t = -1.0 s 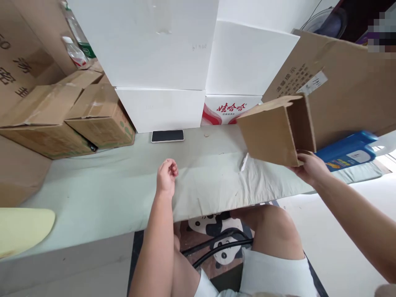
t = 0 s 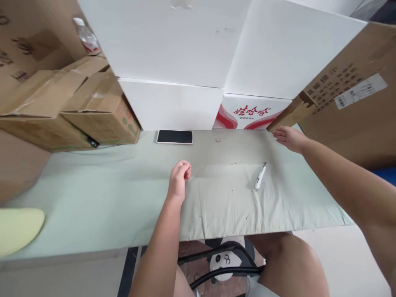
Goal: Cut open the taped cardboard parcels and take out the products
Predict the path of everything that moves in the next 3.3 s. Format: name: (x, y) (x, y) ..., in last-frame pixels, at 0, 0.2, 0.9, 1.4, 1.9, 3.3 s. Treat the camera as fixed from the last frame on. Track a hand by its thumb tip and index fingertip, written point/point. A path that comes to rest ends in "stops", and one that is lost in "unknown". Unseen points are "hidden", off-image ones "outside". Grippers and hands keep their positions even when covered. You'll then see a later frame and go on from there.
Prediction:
cardboard parcel with green print: (105, 110) (105, 110) (114, 111) (115, 110) (120, 148) (157, 168)
left hand: (190, 165)/(189, 170) (182, 170)/(182, 175) (142, 179)/(142, 189) (133, 183)/(134, 195) (78, 201)/(76, 210) unknown
right hand: (280, 128)/(272, 129) (231, 138)/(227, 136) (87, 134)/(95, 121) (91, 135)/(105, 121) (143, 195)/(133, 170) (187, 201)/(176, 175)

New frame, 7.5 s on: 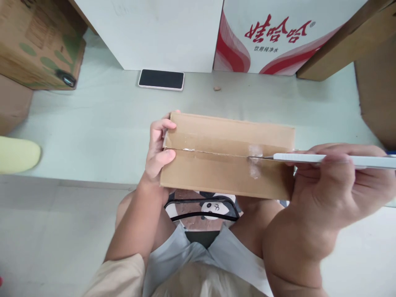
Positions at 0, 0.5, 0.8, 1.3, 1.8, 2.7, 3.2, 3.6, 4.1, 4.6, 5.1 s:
cardboard parcel with green print: (228, 155) (226, 154) (225, 153) (227, 153) (228, 152) (224, 144) (220, 146) (229, 161) (221, 173) (219, 183) (219, 176)
white utility knife: hidden (334, 151) (344, 158) (342, 166) (375, 158) (318, 148) (282, 133) hidden hidden hidden hidden
left hand: (177, 159)/(172, 130) (175, 155)/(173, 127) (176, 154)/(173, 128) (177, 155)/(173, 128) (162, 148)/(164, 124) (146, 154)/(166, 138) (169, 154)/(177, 136) (162, 179)/(167, 174) (127, 197)/(200, 173) (85, 212)/(160, 190) (93, 229)/(137, 190)

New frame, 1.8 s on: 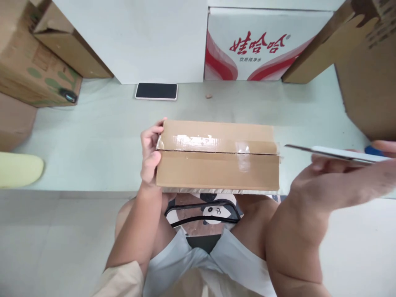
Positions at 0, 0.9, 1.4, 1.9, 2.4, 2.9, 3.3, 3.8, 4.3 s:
cardboard parcel with green print: (218, 155) (209, 149) (210, 150) (214, 163) (216, 172) (213, 180) (210, 174) (217, 159) (215, 181)
white utility knife: (343, 154) (297, 147) (272, 135) hidden hidden hidden hidden hidden hidden
left hand: (157, 155)/(159, 133) (143, 161)/(162, 146) (164, 160)/(171, 144) (156, 182)/(161, 178) (125, 198)/(193, 176) (91, 211)/(156, 193) (98, 224)/(135, 194) (120, 173)/(129, 174) (126, 220)/(136, 216)
right hand: outside/(377, 155) (288, 144)/(285, 135) (256, 145)/(258, 137) (290, 147)/(280, 156) (271, 163)/(257, 170) (274, 198)/(239, 192) (294, 193)/(240, 193) (333, 177)/(294, 169) unknown

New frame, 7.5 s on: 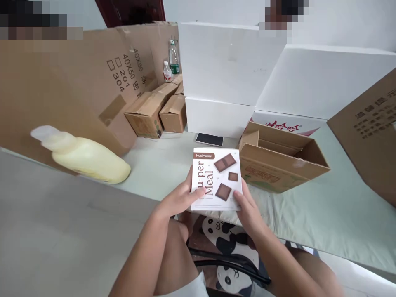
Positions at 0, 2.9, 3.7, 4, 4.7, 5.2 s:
cardboard parcel with green print: (280, 158) hidden hidden (320, 148) stops
left hand: (208, 181)/(203, 161) (205, 159)/(204, 164) (208, 156)/(208, 161) (213, 154)/(213, 160) (314, 265)/(315, 275) (335, 291)/(329, 292)

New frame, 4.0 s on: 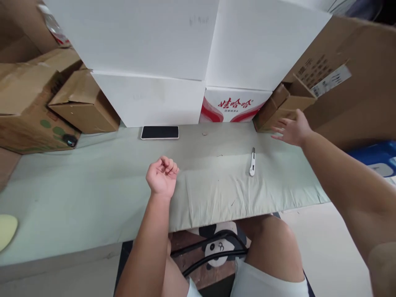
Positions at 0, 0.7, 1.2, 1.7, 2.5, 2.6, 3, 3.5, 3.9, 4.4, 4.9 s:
small taped cardboard parcel: (85, 103) (85, 103) (85, 103) (85, 103) (85, 103) (85, 103) (85, 103) (85, 103) (93, 116) (103, 127) (208, 181)
left hand: (163, 161)/(165, 168) (287, 248)/(289, 257) (301, 255)/(296, 256) (348, 277)/(338, 280) (293, 242)/(283, 247) (263, 211)/(252, 220) (169, 176)/(158, 192) (115, 184)/(106, 204) (102, 186)/(95, 207) (82, 190)/(82, 208) (178, 186)/(170, 162)
right hand: (293, 114)/(268, 124) (201, 205)/(202, 212) (207, 211)/(205, 216) (204, 214)/(204, 220) unknown

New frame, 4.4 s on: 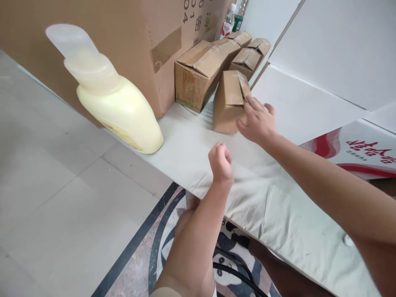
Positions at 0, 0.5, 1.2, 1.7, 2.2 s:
small taped cardboard parcel: (231, 101) (317, 206) (312, 203) (329, 209) (337, 213)
white utility knife: (349, 240) (348, 231) (346, 218) outside hidden
left hand: (223, 142)/(219, 155) (295, 190)/(291, 163) (315, 188)/(298, 168) (308, 200)/(310, 177) (326, 209)/(317, 184)
right hand: (239, 120)/(240, 103) (333, 232)/(330, 221) (342, 228)/(339, 230) outside unknown

